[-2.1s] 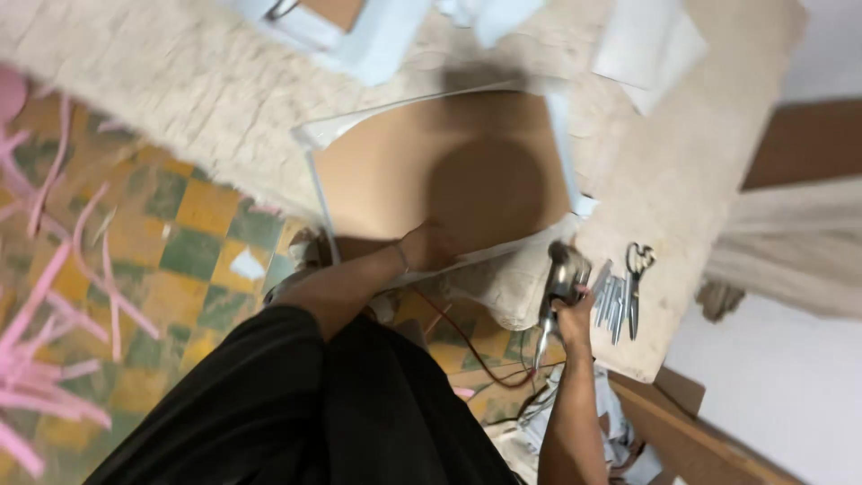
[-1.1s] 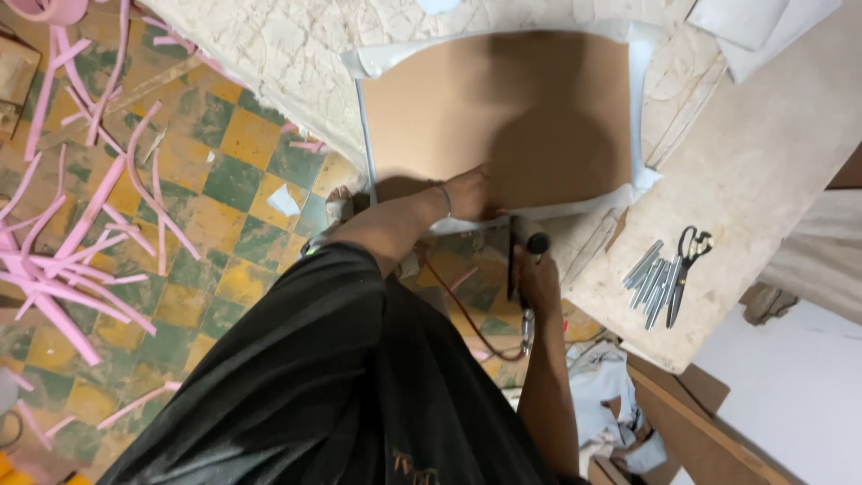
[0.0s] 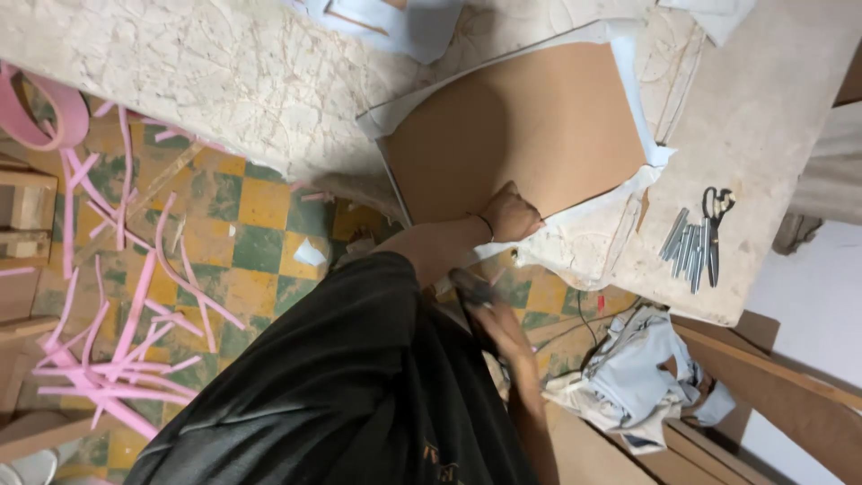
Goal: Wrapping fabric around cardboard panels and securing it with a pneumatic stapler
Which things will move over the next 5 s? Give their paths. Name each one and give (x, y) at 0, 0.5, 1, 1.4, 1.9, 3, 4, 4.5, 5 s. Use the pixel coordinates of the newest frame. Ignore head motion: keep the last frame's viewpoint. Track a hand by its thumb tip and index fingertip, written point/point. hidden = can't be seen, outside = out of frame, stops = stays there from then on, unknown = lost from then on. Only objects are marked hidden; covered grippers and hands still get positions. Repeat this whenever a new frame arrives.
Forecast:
fabric-wrapped cardboard panel: (512, 137) (502, 46) (453, 150) (544, 157) (562, 150) (454, 109) (425, 160) (410, 154) (409, 153)
pneumatic stapler with red hose: (482, 313) (633, 209) (620, 217) (620, 217) (620, 217) (620, 217) (616, 205) (587, 208) (544, 227)
left hand: (542, 225)/(523, 227) (462, 7)/(462, 19) (404, 240)/(414, 223) (497, 282)/(482, 281) (612, 176)/(578, 124) (570, 31)/(582, 37) (527, 214)/(519, 221) (516, 191)/(506, 150) (513, 183)/(504, 146)
right hand: (474, 306)/(473, 312) (590, 209)/(611, 205) (546, 221)/(519, 235) (682, 208)/(667, 231) (746, 177)/(760, 181) (511, 88)/(621, 49) (579, 202)/(634, 190) (577, 191)/(582, 207) (529, 218)/(537, 223)

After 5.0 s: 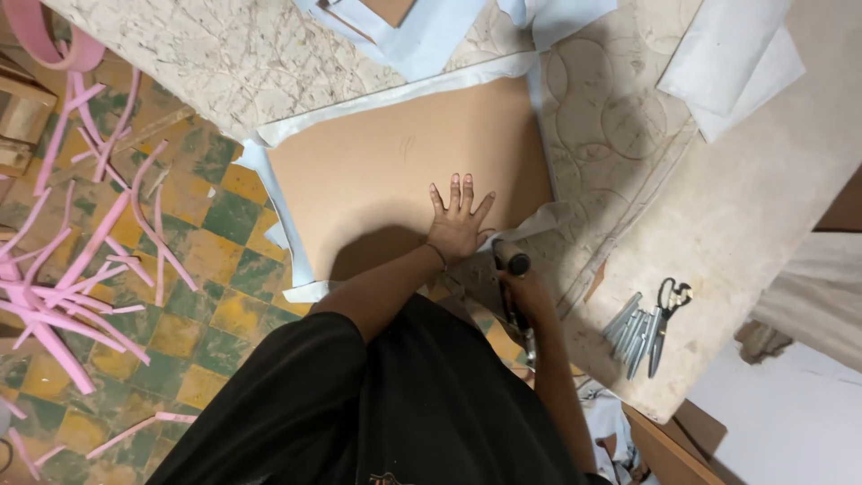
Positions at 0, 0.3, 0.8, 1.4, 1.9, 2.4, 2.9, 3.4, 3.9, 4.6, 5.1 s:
fabric-wrapped cardboard panel: (404, 175) (409, 181) (420, 189) (451, 203) stops
pneumatic stapler with red hose: (512, 283) (482, 297) (607, 309) outside outside outside outside (685, 451) (671, 436) outside (598, 404)
metal staple strip: hidden hidden hidden hidden hidden hidden (668, 313) (719, 288) (716, 349) (723, 337) (723, 337)
left hand: (492, 233)/(493, 195) (489, 226)/(492, 200) (471, 300)/(468, 245) (567, 394)/(540, 395) (638, 352)/(637, 348) (742, 394)/(745, 384) (746, 377)/(743, 363) (807, 358)/(830, 356) (845, 426)/(859, 411) outside/(807, 483) (524, 375)/(542, 333)
right hand: (496, 271)/(507, 277) (467, 291)/(475, 296) (585, 301)/(608, 299) outside outside outside outside (690, 476)/(690, 467) (671, 443)/(679, 438) outside (581, 460)/(588, 457)

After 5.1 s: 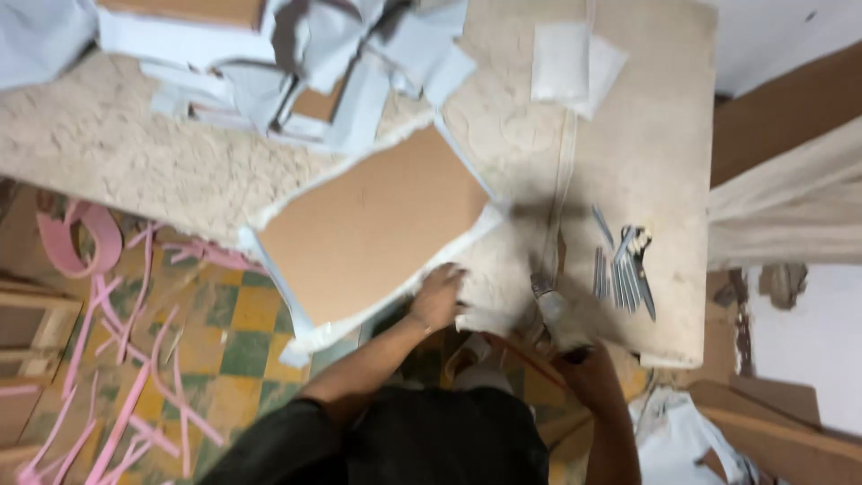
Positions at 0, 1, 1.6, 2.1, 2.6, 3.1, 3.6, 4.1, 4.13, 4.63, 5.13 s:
fabric-wrapped cardboard panel: (370, 226) (374, 144) (327, 140) (358, 161) (383, 188) (397, 192) (410, 181) (417, 178) (420, 181) (426, 187) (434, 209)
pneumatic stapler with red hose: (563, 323) (536, 229) (536, 229) (536, 229) (512, 231) (495, 260) (484, 266) (465, 285) (465, 289) (536, 231) (548, 243)
left hand: (476, 314)/(475, 274) (339, 139)/(338, 158) (293, 100)/(306, 102) (335, 143)/(340, 150) (440, 235)/(433, 227) (437, 231)/(415, 209) (431, 261)/(410, 222) (424, 277)/(419, 234) (425, 278)/(419, 235) (333, 216)/(326, 194) (427, 348)/(435, 333)
right hand: (549, 353)/(558, 352) (375, 144)/(414, 86) (348, 108)/(372, 45) (436, 196)/(453, 192) (500, 227)/(509, 227) (496, 267)/(490, 260) (462, 264)/(473, 258) (453, 284)/(467, 288) (453, 288)/(466, 290) (512, 240)/(539, 222) (484, 280)/(490, 268)

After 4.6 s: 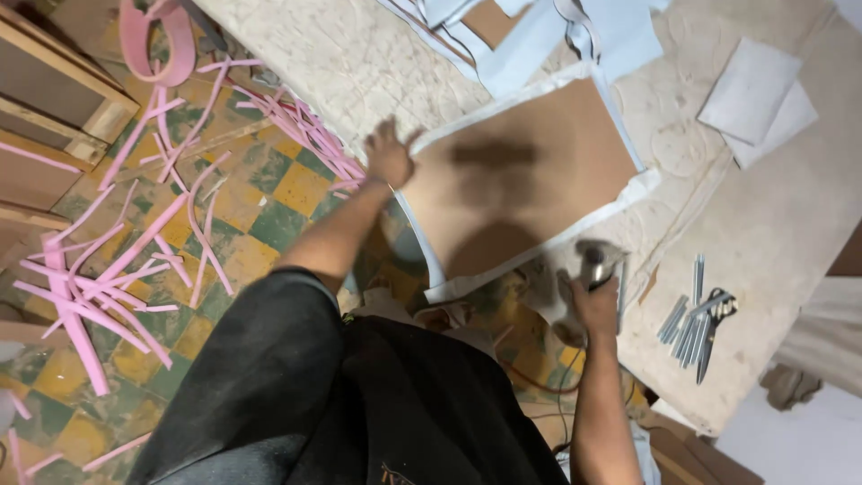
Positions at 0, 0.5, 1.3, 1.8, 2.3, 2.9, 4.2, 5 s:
fabric-wrapped cardboard panel: (519, 178) (523, 218) (489, 181) (532, 147) (555, 148) (584, 127) (705, 100) (656, 137)
pneumatic stapler with red hose: (597, 280) (601, 298) (601, 298) (601, 298) (601, 298) (610, 280) (745, 311) (745, 311)
left hand: (416, 163)/(421, 135) (468, 400)/(477, 379) (663, 280)/(648, 263) (680, 237)/(684, 233) (688, 253)/(682, 227) (662, 249)/(628, 234) outside outside
right hand: (572, 282)/(608, 278) (520, 296)/(530, 286) (586, 270)/(612, 262) (669, 254)/(655, 263) (635, 220)/(630, 224) (622, 270)/(635, 266) (826, 188)/outside (838, 168)/(843, 172)

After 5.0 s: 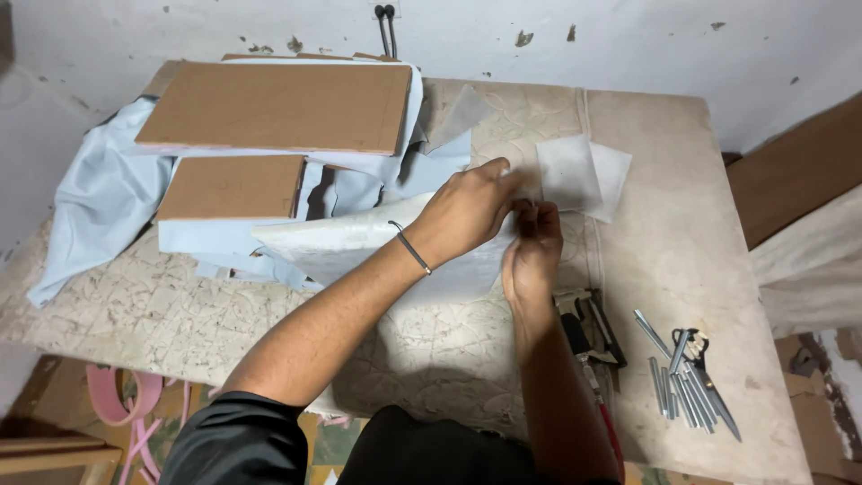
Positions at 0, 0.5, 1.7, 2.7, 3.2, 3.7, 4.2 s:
fabric-wrapped cardboard panel: (397, 253) (423, 290) (405, 295) (440, 353) (443, 265) (430, 309) (449, 376)
pneumatic stapler with red hose: (587, 330) hidden (568, 379) (591, 339) stops
left hand: (506, 200)/(532, 166) (543, 345)/(539, 340) (494, 328)/(493, 305) (361, 305)/(363, 316) (411, 339)/(446, 257) (576, 362)/(581, 348) (618, 424)/(617, 408)
right hand: (526, 204)/(526, 206) (543, 294)/(559, 295) (549, 365)/(565, 377) (492, 334)/(505, 350) (474, 289)/(487, 273) (581, 374)/(600, 362) (620, 402)/(623, 402)

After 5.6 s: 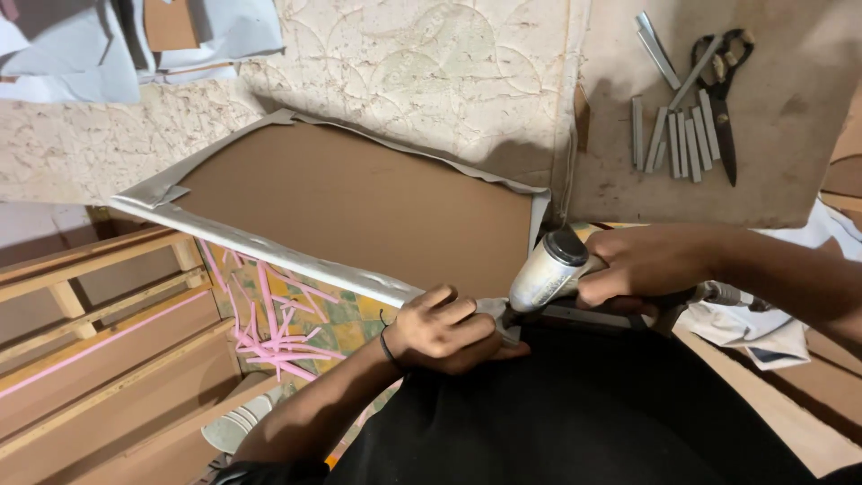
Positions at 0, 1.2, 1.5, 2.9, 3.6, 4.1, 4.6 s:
fabric-wrapped cardboard panel: (350, 209) (200, 352) (233, 352) (349, 192) (355, 188) (216, 268) (25, 177)
pneumatic stapler with red hose: (572, 276) (602, 396) (602, 396) (552, 276) (567, 218) (554, 280) (554, 280)
left hand: (533, 348)/(468, 346) (64, 330)/(31, 319) (408, 378)/(397, 368) (492, 240)/(461, 192) (428, 274)/(435, 248) (200, 296)/(165, 245) outside
right hand: (589, 304)/(620, 295) (384, 315)/(384, 253) (448, 279)/(433, 197) (536, 278)/(550, 266) (541, 228)/(588, 200) (346, 238)/(376, 182) (22, 275)/outside

